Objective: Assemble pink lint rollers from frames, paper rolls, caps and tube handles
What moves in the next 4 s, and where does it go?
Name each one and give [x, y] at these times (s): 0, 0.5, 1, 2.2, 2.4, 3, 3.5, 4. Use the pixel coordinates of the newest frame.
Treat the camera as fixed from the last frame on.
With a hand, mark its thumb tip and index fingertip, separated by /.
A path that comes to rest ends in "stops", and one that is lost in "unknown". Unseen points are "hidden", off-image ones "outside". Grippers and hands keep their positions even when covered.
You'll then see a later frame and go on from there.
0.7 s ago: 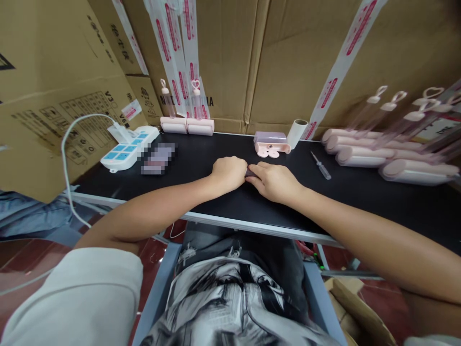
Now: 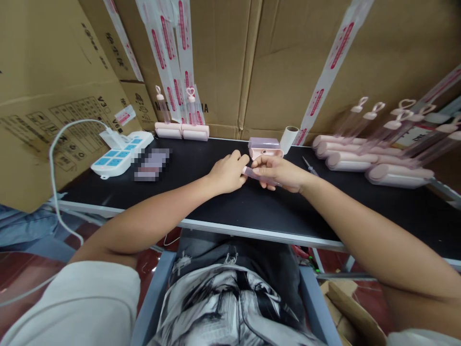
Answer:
white paper roll: [288, 139] [288, 139] [288, 139] [288, 139] [288, 139] [288, 139] [296, 127] [266, 144]
small pink end cap: [266, 159] [265, 159] [266, 159] [258, 159] [257, 163] [242, 158] [243, 153] [243, 146]
left hand: [245, 175]/[245, 167] [242, 180]/[238, 177] [240, 181]/[238, 176] [255, 172]/[257, 159] [257, 169]/[248, 173] [250, 162]/[234, 165] [255, 164]/[236, 162] [259, 157]/[233, 156]
right hand: [248, 173]/[253, 170] [268, 160]/[263, 161] [267, 163]/[264, 158] [260, 161]/[262, 159] [260, 157]/[261, 157] [287, 143]/[288, 130] [305, 122]/[308, 128] [277, 135]/[282, 147]

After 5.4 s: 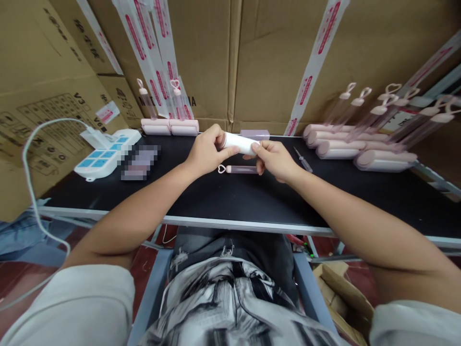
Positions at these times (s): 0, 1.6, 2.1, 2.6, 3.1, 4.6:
white paper roll: [241, 144] hidden [240, 143] [237, 137] [237, 139] [227, 134]
small pink end cap: hidden [252, 153] [254, 147] [257, 138] [257, 141] [248, 136]
right hand: [251, 143]/[252, 154] [254, 154]/[249, 153] [254, 155]/[255, 154] [255, 145]/[259, 136] [255, 147]/[257, 141] [273, 151]/[268, 147]

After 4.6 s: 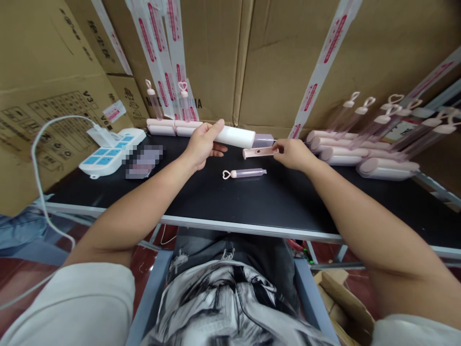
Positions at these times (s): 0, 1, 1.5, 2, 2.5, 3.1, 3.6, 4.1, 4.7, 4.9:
white paper roll: [234, 136] [237, 138] [239, 141] [245, 147] [248, 150] [241, 149] [238, 144] [240, 147] [243, 151] [231, 141]
pink roller frame: [259, 152] [284, 119] [291, 122] [261, 135] [254, 138] [248, 137] [251, 138] [256, 144] [257, 164] [247, 173]
small pink end cap: [254, 139] [255, 141] [256, 145] [261, 156] hidden hidden hidden hidden hidden hidden
left hand: [227, 117]/[217, 131] [230, 117]/[220, 133] [233, 120]/[220, 134] [244, 133]/[224, 137] [248, 136]/[228, 140] [244, 133]/[226, 135] [236, 124]/[228, 127] unknown
right hand: [277, 154]/[272, 151] [267, 148]/[268, 144] [270, 148]/[267, 142] [261, 151]/[268, 150] [267, 132]/[256, 148] [253, 143]/[245, 153] [249, 147]/[245, 157] [243, 166]/[241, 161] [261, 160]/[265, 151] [258, 161]/[258, 154]

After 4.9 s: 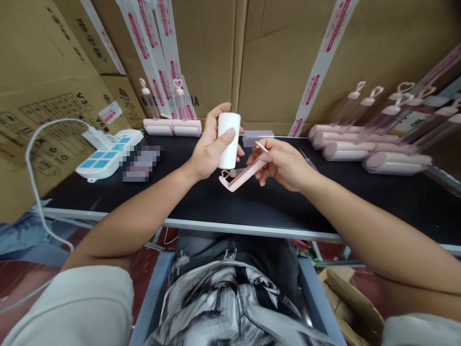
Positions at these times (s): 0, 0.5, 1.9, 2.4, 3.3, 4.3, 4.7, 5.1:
white paper roll: [228, 140] [238, 154] [241, 158] [243, 160] [241, 146] [215, 134] [222, 139] [227, 143]
pink roller frame: [246, 173] [250, 170] [260, 164] [259, 167] [255, 149] [225, 135] [233, 141] [239, 146]
left hand: [238, 138]/[236, 105] [244, 145]/[250, 121] [256, 181]/[251, 149] [258, 184]/[246, 152] [253, 164]/[236, 140] [219, 113]/[227, 136] [227, 119]/[233, 141] [232, 123]/[236, 141]
right hand: [257, 160]/[257, 152] [255, 150]/[256, 149] [246, 177]/[260, 169] [246, 180]/[259, 171] [250, 169]/[263, 141] [250, 165]/[253, 149] unknown

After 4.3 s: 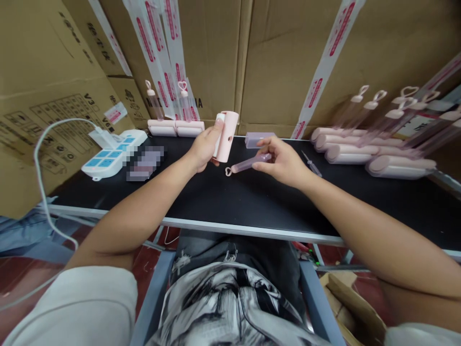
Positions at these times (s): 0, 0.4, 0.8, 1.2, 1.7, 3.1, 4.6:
translucent tube handle with heart loop: [248, 164] [250, 161] [252, 156] [252, 159] [254, 162] [252, 169] [266, 143]
white paper roll: [218, 135] [225, 140] [230, 144] [233, 147] [235, 146] [239, 154] [251, 122]
pink roller frame: [228, 136] [236, 143] [241, 147] [244, 151] [247, 148] [248, 161] [259, 131]
translucent purple roller cover: [259, 139] [259, 139] [259, 139] [259, 139] [259, 139] [259, 139] [233, 125]
left hand: [222, 114]/[229, 137] [230, 120]/[236, 142] [236, 124]/[238, 142] [247, 139]/[239, 145] [250, 166]/[244, 142] [249, 180]/[249, 152] [238, 133]/[236, 122]

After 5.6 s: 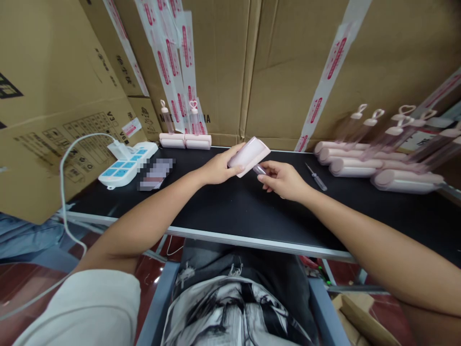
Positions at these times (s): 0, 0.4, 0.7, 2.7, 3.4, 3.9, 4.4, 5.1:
translucent tube handle with heart loop: [261, 172] [268, 181] [261, 172] [161, 120] [162, 124] stops
pink roller frame: [254, 161] [260, 160] [252, 162] hidden [170, 144] stops
translucent purple roller cover: [245, 154] [252, 153] [248, 159] hidden [170, 149] stops
pink lint roller with heart handle: [407, 181] [407, 181] [407, 181] [407, 181] [302, 176] [258, 175] [237, 161] [246, 168]
left hand: [247, 171]/[247, 143] [245, 175]/[254, 159] [240, 170]/[246, 158] [209, 147]/[198, 143] [241, 168]/[239, 164] [254, 169]/[251, 177] [240, 152]/[240, 153] [251, 164]/[245, 157]
right hand: [257, 178]/[254, 171] [254, 169]/[257, 172] [258, 164]/[255, 174] unknown

